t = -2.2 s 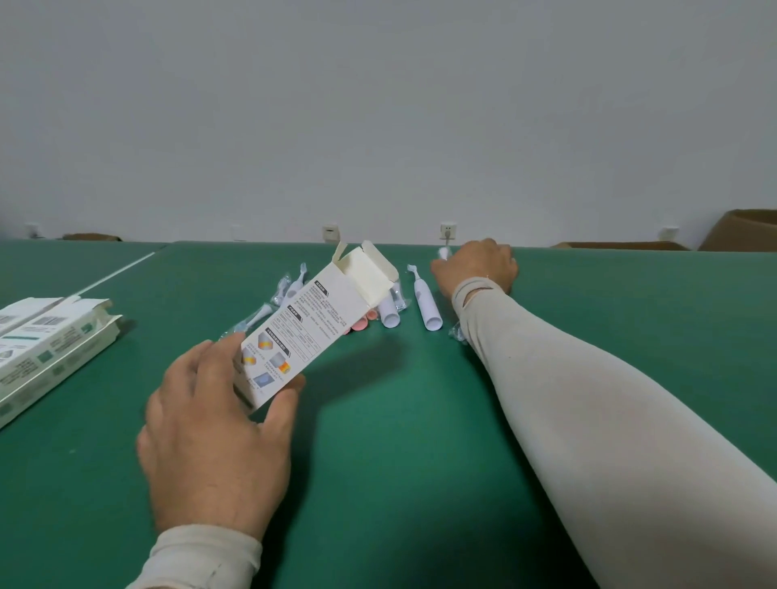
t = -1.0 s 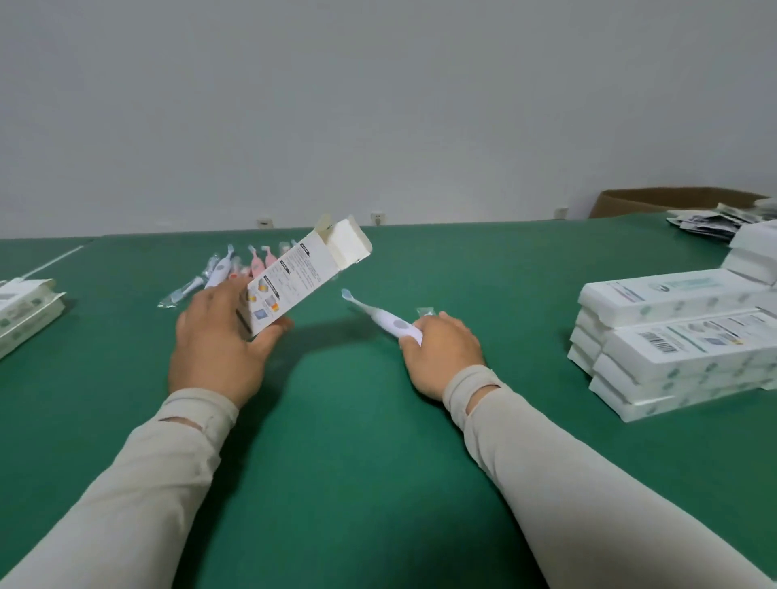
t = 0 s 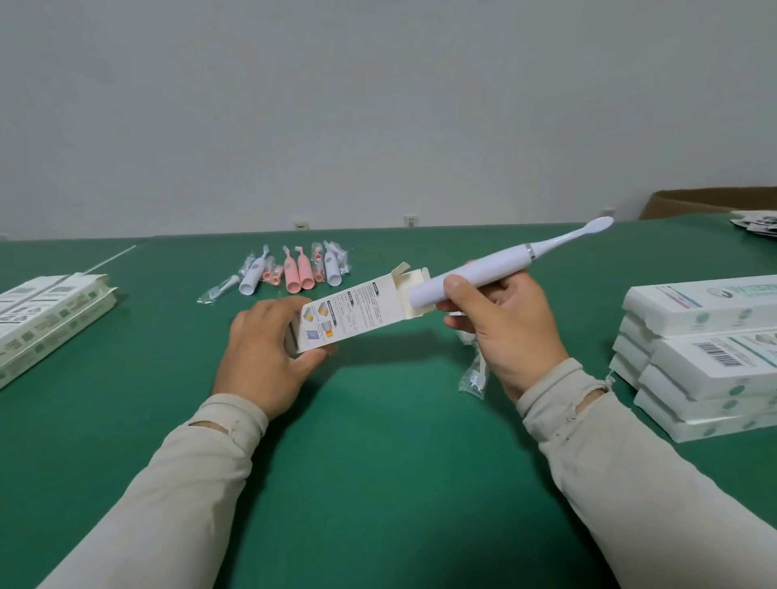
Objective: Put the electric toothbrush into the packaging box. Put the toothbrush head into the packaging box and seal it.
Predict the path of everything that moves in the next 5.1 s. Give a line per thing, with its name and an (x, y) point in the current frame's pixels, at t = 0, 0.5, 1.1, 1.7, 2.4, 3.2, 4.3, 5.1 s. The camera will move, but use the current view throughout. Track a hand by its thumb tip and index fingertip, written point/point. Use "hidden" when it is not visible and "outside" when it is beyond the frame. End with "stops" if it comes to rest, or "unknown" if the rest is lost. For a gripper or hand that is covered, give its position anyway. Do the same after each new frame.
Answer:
white toothbrush packaging box: (354, 311) (363, 316) (355, 313) (360, 320) (347, 307) (364, 315) (369, 324) (364, 318)
white electric toothbrush: (498, 265) (471, 302) (417, 307) (418, 319) hidden hidden hidden hidden
plastic-wrapped toothbrush head: (466, 336) (466, 336) (466, 336) (466, 336) (466, 336) (475, 286) (427, 311) hidden
left hand: (325, 349)/(312, 306) (331, 351)/(315, 306) (325, 346)/(307, 306) (331, 351)/(317, 305) (319, 343)/(298, 303) (332, 352)/(317, 309) (341, 357)/(327, 311) (335, 352)/(318, 310)
right hand: (447, 278)/(457, 274) (465, 285)/(467, 288) (455, 291)/(452, 286) (428, 319)/(422, 320) (477, 316)/(474, 310) (482, 291)/(475, 252) (437, 302)/(438, 311) (481, 338)/(489, 349)

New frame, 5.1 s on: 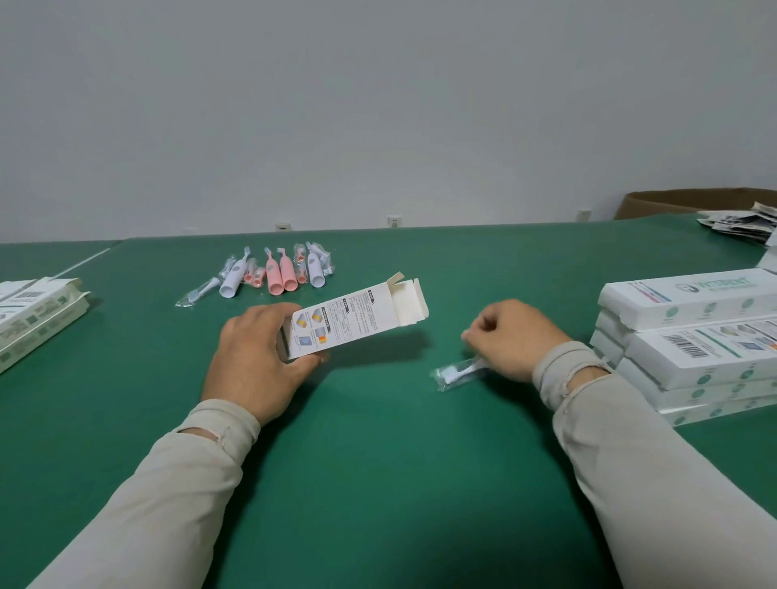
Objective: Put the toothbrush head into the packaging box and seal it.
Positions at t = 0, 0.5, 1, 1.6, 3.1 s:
plastic-wrapped toothbrush head: (460, 373) (460, 383) (453, 292) (422, 292) hidden
left hand: (319, 353)/(301, 311) (321, 351)/(301, 310) (320, 351)/(300, 310) (328, 356)/(314, 312) (332, 359)/(318, 314)
right hand: (465, 336)/(473, 347) (466, 377)/(455, 371) (454, 269)/(457, 256) (444, 290)/(443, 282) (416, 316)/(405, 297)

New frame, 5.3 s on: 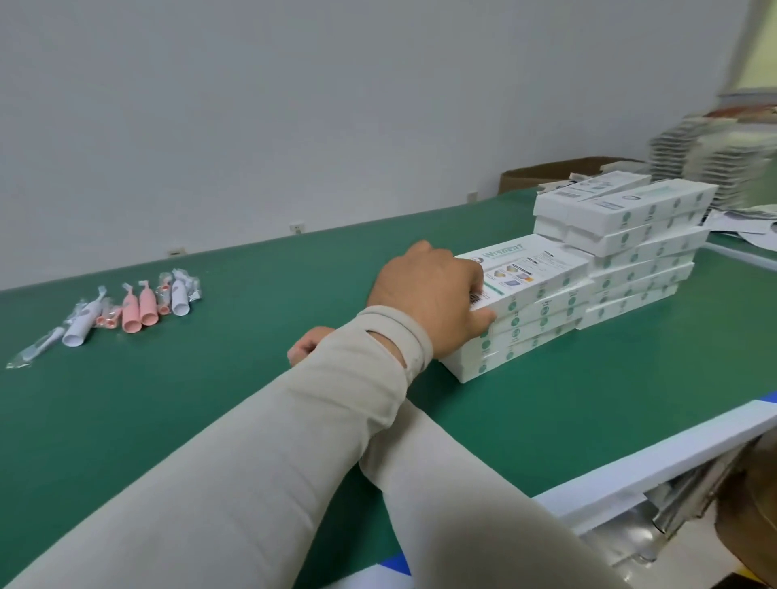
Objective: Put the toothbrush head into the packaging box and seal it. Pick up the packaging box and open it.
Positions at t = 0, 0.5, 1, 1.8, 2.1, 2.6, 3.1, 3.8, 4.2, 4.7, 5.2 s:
white toothbrush packaging box: (516, 279) (363, 298) stops
white Wisdent packaging box: outside outside outside outside (148, 298) (54, 367) (46, 369) (56, 366) (49, 364) (58, 356) (85, 312)
left hand: (498, 300)/(480, 283) (203, 346)/(191, 343) outside outside (208, 368)/(213, 329) (46, 318)/(114, 322) (52, 322)/(147, 331) (80, 315)/(172, 324) (68, 317)/(148, 327) (77, 311)/(152, 312) (132, 315)/(147, 319)

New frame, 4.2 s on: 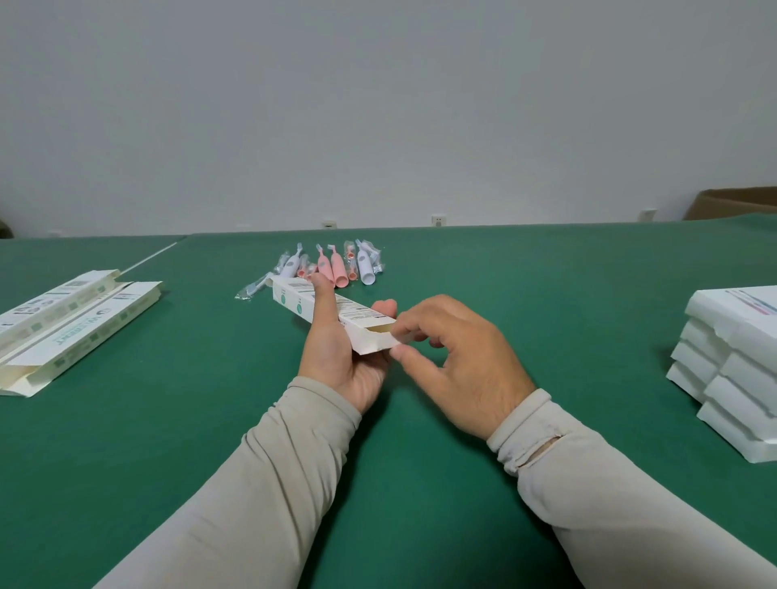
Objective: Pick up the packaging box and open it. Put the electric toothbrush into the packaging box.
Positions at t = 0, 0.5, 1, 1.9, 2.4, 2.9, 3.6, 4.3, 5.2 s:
white Wisdent packaging box: (334, 311) (343, 305) (374, 266) (383, 311) (375, 321) (272, 265) (275, 266) (390, 285) (401, 319)
white electric toothbrush: (364, 265) (364, 265) (364, 265) (364, 265) (364, 265) (365, 256) (374, 255) (475, 353) (539, 287)
plastic-wrapped toothbrush head: hidden hidden hidden hidden hidden hidden hidden (495, 339) (503, 365)
left hand: (323, 267)/(363, 292) (336, 264)/(370, 278) (385, 278)/(380, 285) (361, 347)/(348, 302) (360, 356)/(350, 309) (264, 300)/(235, 284) (272, 302)/(242, 278) (370, 330)/(340, 296) (374, 353)/(359, 297)
right hand: (397, 346)/(393, 331) (399, 340)/(407, 339) (436, 304)/(441, 320) (452, 300)/(448, 301) (442, 341)/(422, 293) (361, 259)/(356, 234) (372, 265)/(377, 264) (478, 359)/(490, 346) (535, 294)/(548, 275)

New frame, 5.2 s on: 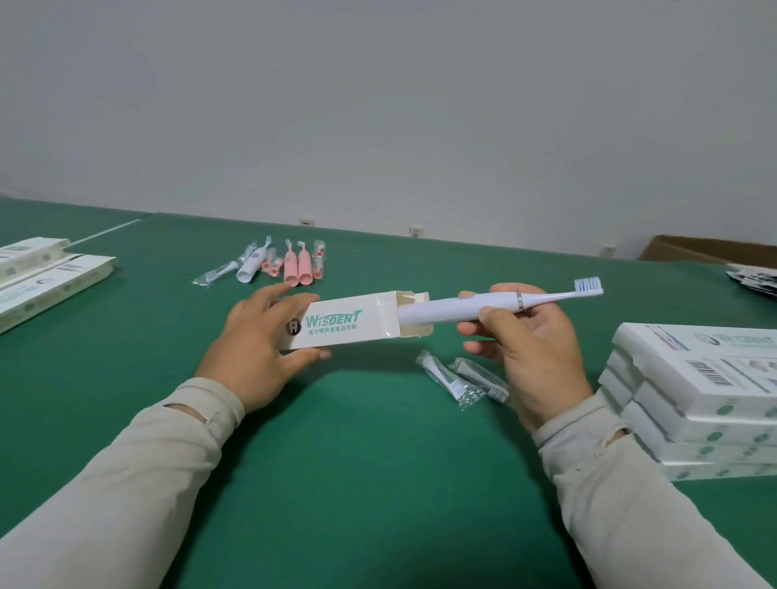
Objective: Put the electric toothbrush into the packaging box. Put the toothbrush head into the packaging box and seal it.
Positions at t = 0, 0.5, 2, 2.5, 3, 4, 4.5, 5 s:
white Wisdent packaging box: (350, 319) (355, 324) (367, 323) (362, 318) (352, 309) (374, 339) (377, 341) (371, 327)
white electric toothbrush: (488, 305) (443, 329) hidden hidden hidden hidden hidden hidden
plastic-wrapped toothbrush head: (447, 378) (447, 378) (447, 378) (447, 378) (429, 370) (455, 339) hidden hidden
left hand: (324, 352)/(317, 296) (331, 354)/(324, 302) (334, 356)/(333, 303) (322, 351)/(322, 305) (313, 343)/(307, 295) (330, 360)/(337, 308) (335, 360)/(341, 310) (329, 354)/(330, 304)
right hand: (480, 310)/(493, 293) (430, 355)/(427, 333) (424, 337)/(423, 323) (445, 340)/(449, 306) (429, 365)/(442, 365) (455, 342)/(443, 331) (444, 326)/(451, 335) (463, 319)/(461, 322)

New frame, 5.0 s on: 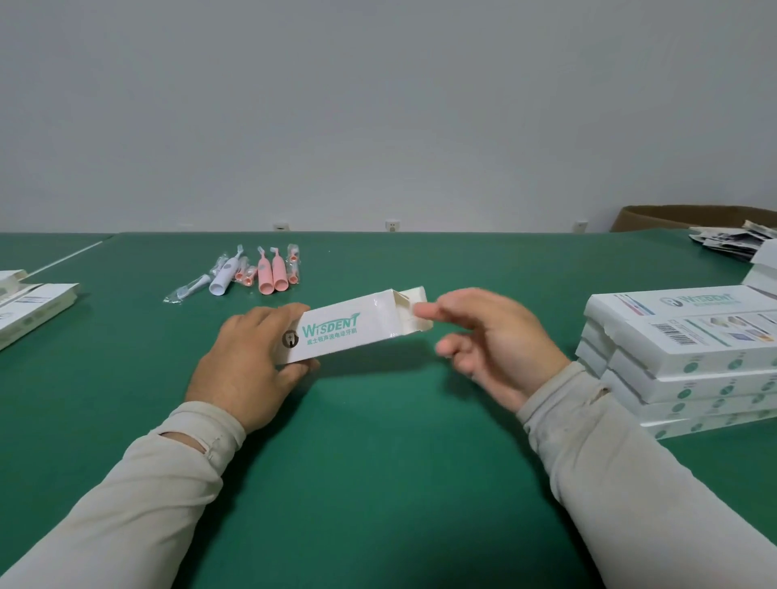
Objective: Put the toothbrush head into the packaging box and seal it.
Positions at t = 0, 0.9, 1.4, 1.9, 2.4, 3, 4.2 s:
white Wisdent packaging box: (350, 325) (341, 329) (352, 337) (354, 340) (359, 349) (355, 334) (357, 334)
plastic-wrapped toothbrush head: hidden (419, 323) (441, 320) (421, 340) hidden hidden hidden
left hand: (309, 358)/(305, 308) (301, 358)/(298, 308) (311, 363)/(311, 312) (312, 363)/(314, 312) (324, 372)/(326, 321) (319, 367)/(318, 313) (321, 362)/(318, 308)
right hand: (438, 308)/(436, 311) (436, 325)/(432, 330) (451, 319)/(448, 330) (429, 335)/(433, 343) (418, 359)/(399, 358) (420, 334)/(407, 300) (418, 320)/(418, 329)

